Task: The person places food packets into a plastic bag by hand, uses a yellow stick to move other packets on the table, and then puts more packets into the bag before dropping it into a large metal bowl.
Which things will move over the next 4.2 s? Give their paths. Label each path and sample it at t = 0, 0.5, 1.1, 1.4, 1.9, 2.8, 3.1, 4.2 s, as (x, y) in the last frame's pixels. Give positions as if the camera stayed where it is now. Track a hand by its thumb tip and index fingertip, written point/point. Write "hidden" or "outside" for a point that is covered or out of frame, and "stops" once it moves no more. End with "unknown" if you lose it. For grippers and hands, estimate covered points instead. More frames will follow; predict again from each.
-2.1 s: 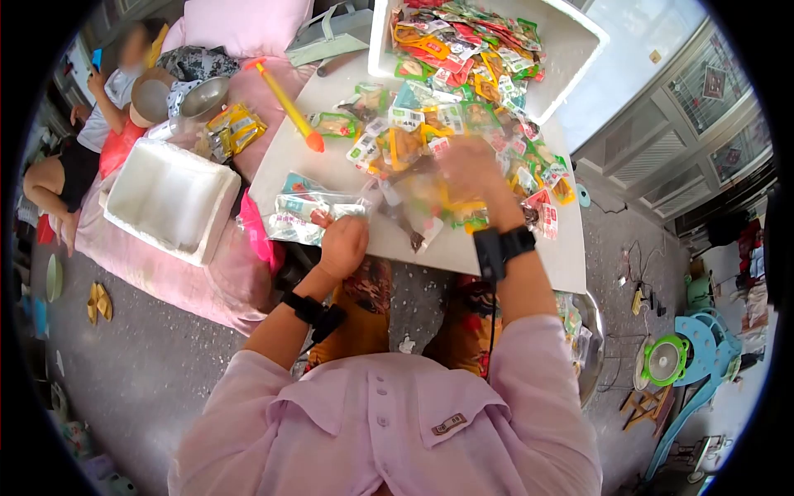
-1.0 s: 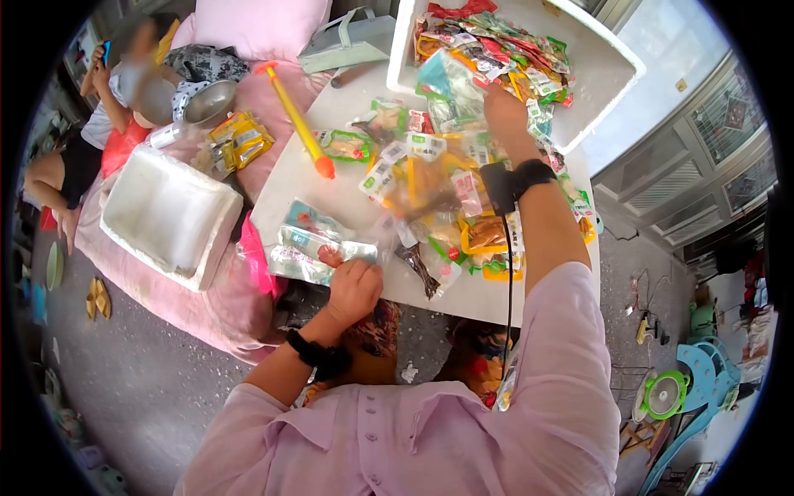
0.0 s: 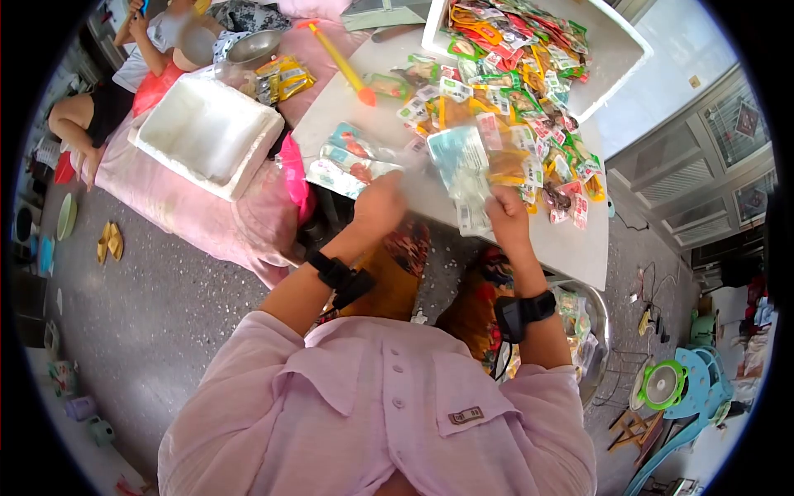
teal and white food packet: (463, 177) (413, 189) (467, 199) (469, 206) (442, 216) (430, 202) (420, 195) (355, 155)
left hand: (399, 194)/(399, 175) (422, 196)/(428, 185) (426, 220)/(424, 209) (410, 196)/(406, 186) (398, 197)/(395, 195) (392, 202)/(393, 198) (396, 194)/(392, 193) (377, 170)/(379, 167)
right hand: (488, 199)/(488, 193) (456, 226)/(462, 213) (499, 225)/(496, 209) (501, 231)/(499, 219) (477, 230)/(472, 216) (455, 216)/(451, 206) (449, 203)/(447, 197) (413, 185)/(414, 178)

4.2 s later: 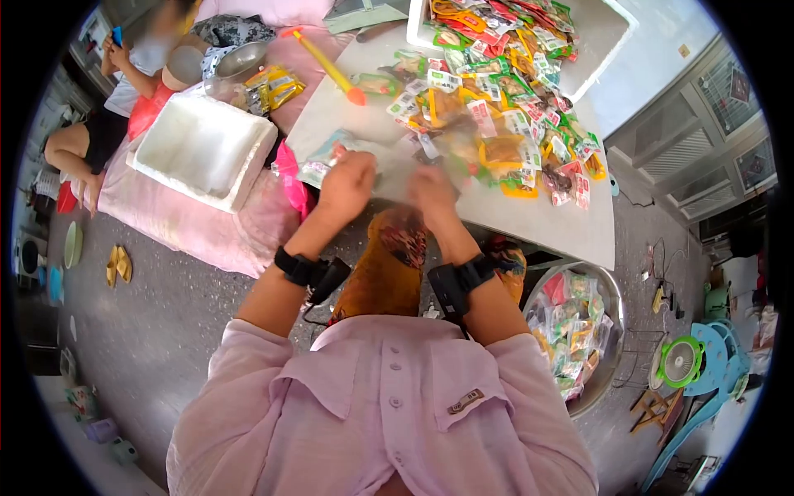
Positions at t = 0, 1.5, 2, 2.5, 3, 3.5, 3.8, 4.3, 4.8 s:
clear plastic bag of teal packets: (357, 164) (575, 347) (581, 346) hidden hidden hidden hidden hidden hidden
clear plastic bag: hidden hidden hidden hidden hidden (219, 149) (220, 152) (216, 135) (357, 200)
left hand: (370, 168)/(372, 164) (414, 253)/(420, 246) (413, 254)/(419, 247) (281, 181)/(278, 168) (224, 162)/(220, 169) (223, 160)/(220, 165) (223, 162)/(221, 166) (241, 154)/(240, 156) (394, 229)/(394, 213)
right hand: (409, 180)/(410, 172) (559, 366)/(561, 365) (537, 335)/(536, 339) (544, 265)/(549, 259) (524, 263)/(530, 257) (526, 264)/(530, 257) (527, 265)/(531, 258) (521, 258)/(524, 252) (395, 218)/(391, 215)

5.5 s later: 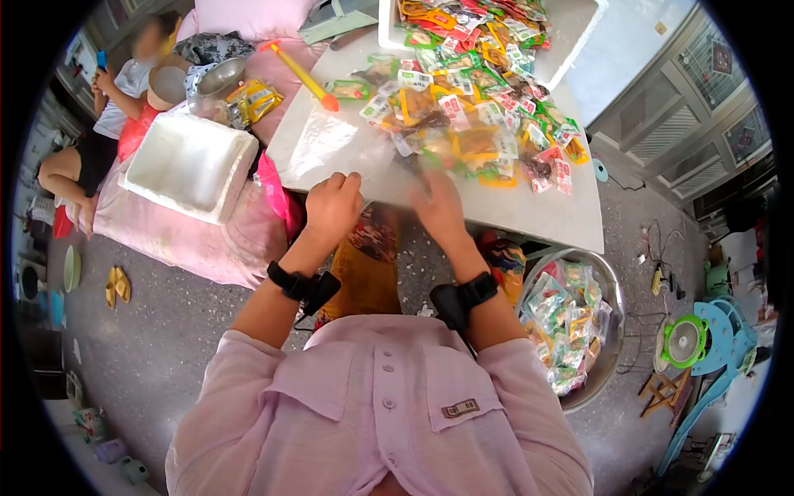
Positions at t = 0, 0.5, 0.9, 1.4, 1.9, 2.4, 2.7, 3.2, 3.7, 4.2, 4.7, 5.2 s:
clear plastic bag: (330, 154) (340, 154) (351, 161) (356, 162) (364, 162) (357, 155) (355, 156) (355, 157) (354, 158) (355, 158) stops
dark meat packet with red label: (408, 161) (411, 178) (432, 204) (432, 211) (373, 160) (358, 154) (359, 155) (360, 153) (358, 156) (359, 154) hidden hidden
dark meat packet with red label: (433, 122) (433, 122) (433, 122) (433, 122) (433, 122) (431, 117) (436, 118) (465, 140) (459, 178) (428, 218) (356, 166) (357, 166)
left hand: (354, 192)/(354, 181) (362, 192)/(360, 170) (378, 189)/(378, 174) (395, 193)/(398, 189) (394, 198)/(398, 192) (387, 198)/(386, 193) (387, 197)/(386, 194) (390, 195)/(387, 193) (390, 188)/(387, 187) (401, 184)/(396, 183) (401, 191)/(399, 189) (393, 194)/(393, 189)
right hand: (414, 193)/(424, 177) (434, 207)/(437, 198) (470, 208)/(471, 205) (459, 192)/(457, 197) (409, 187)/(408, 186) (402, 143)/(417, 122) (408, 144)/(410, 131) (478, 169)/(483, 159) (492, 210)/(507, 191) (469, 217)/(471, 193) (405, 186)/(403, 175) (420, 187)/(417, 184)

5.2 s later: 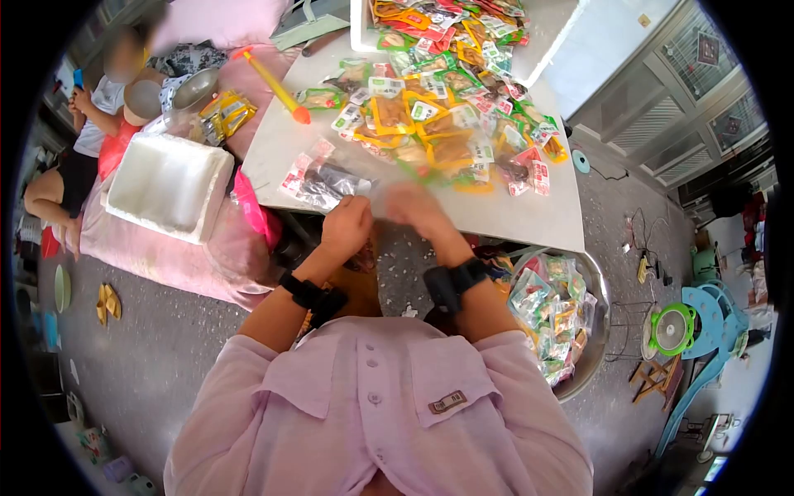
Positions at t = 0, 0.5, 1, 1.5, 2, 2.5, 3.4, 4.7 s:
dark meat packet with red label: (330, 181) (330, 181) (321, 182) (321, 187) (321, 188) (316, 189) hidden hidden
dark meat packet with red label: (519, 172) (518, 171) (543, 183) (426, 208) (405, 210) (399, 207) (357, 198) (341, 191)
left hand: (367, 210)/(367, 204) (367, 211)/(365, 208) (362, 218)/(362, 209) (361, 212)/(363, 207) (365, 213)/(366, 204) (361, 218)/(365, 206) (359, 224)/(358, 212) (363, 227)/(362, 218)
right hand: (394, 201)/(390, 198) (533, 194)/(538, 189) (575, 195)/(574, 190) (470, 208)/(468, 202) (442, 215)/(439, 207) (425, 221)/(424, 210) (375, 210)/(374, 210) (365, 202)/(359, 196)

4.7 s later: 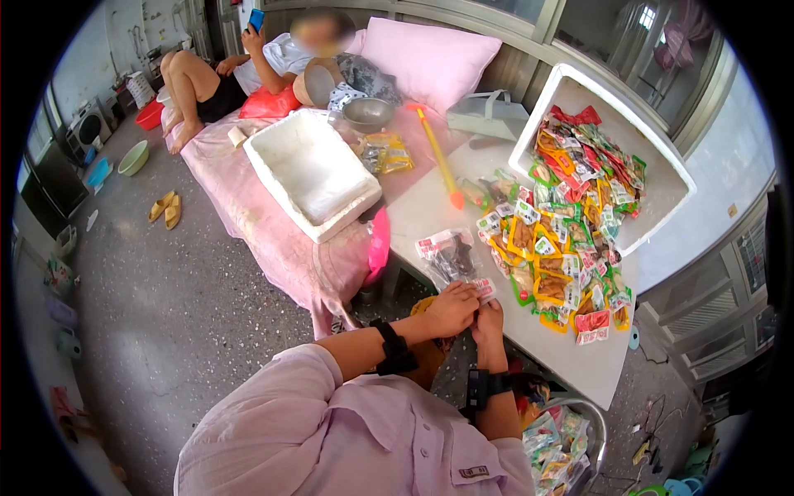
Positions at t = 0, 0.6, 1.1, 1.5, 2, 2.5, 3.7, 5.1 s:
clear plastic bag: (452, 262) (451, 261) (450, 259) (452, 260) (451, 262) (452, 263) (456, 266) (546, 415)
left hand: (472, 313)/(474, 307) (477, 308)/(479, 299) (479, 310)/(483, 301) (474, 309)/(483, 298) (463, 323)/(472, 305) (457, 315)/(471, 304) (447, 314)/(464, 297) (470, 347)/(481, 336)
right hand: (477, 295)/(475, 289) (480, 295)/(477, 293) (478, 293)/(476, 284) (476, 292)/(475, 284) (495, 303)/(498, 298) (494, 292)/(499, 288) (498, 297)/(501, 292) (564, 422)/(561, 421)

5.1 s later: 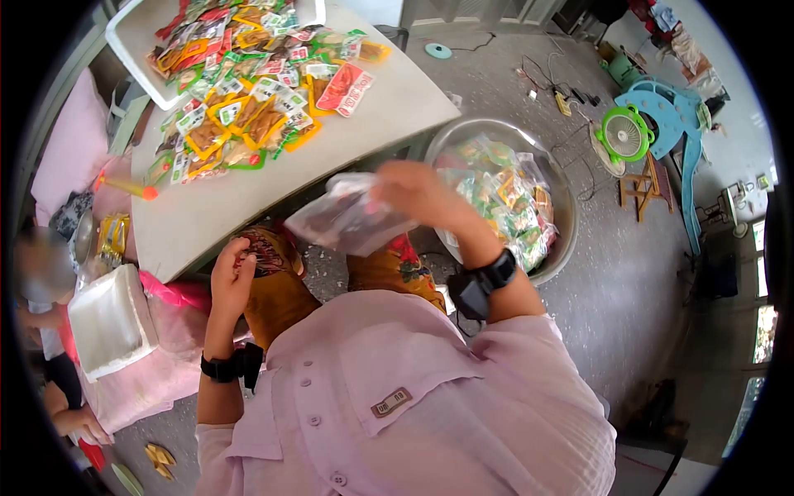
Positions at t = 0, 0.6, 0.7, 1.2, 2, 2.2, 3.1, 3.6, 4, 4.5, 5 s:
clear plastic bag: (350, 217) (504, 243) (505, 248) (542, 222) hidden hidden hidden hidden hidden hidden hidden
clear plastic bag: hidden hidden hidden hidden hidden hidden (119, 301) (186, 226) (186, 212) stops
left hand: (249, 260)/(243, 243) (270, 269)/(267, 256) (269, 269)/(266, 256) (274, 266)/(271, 253) (245, 279)/(237, 267) (155, 295)/(146, 288) (146, 285)/(136, 275) (224, 231)/(204, 211) (217, 224)/(204, 205) (220, 210)/(219, 209) (225, 206)/(223, 209)
right hand: (379, 196)/(379, 197) (512, 232)/(513, 237) (513, 241)/(514, 246) (545, 238)/(546, 239) (368, 193)/(368, 179) (351, 209)/(348, 198) (313, 204)/(310, 193) (218, 215)/(219, 208) (222, 212)/(221, 201) (257, 115)/(268, 109) (279, 107)/(287, 94)

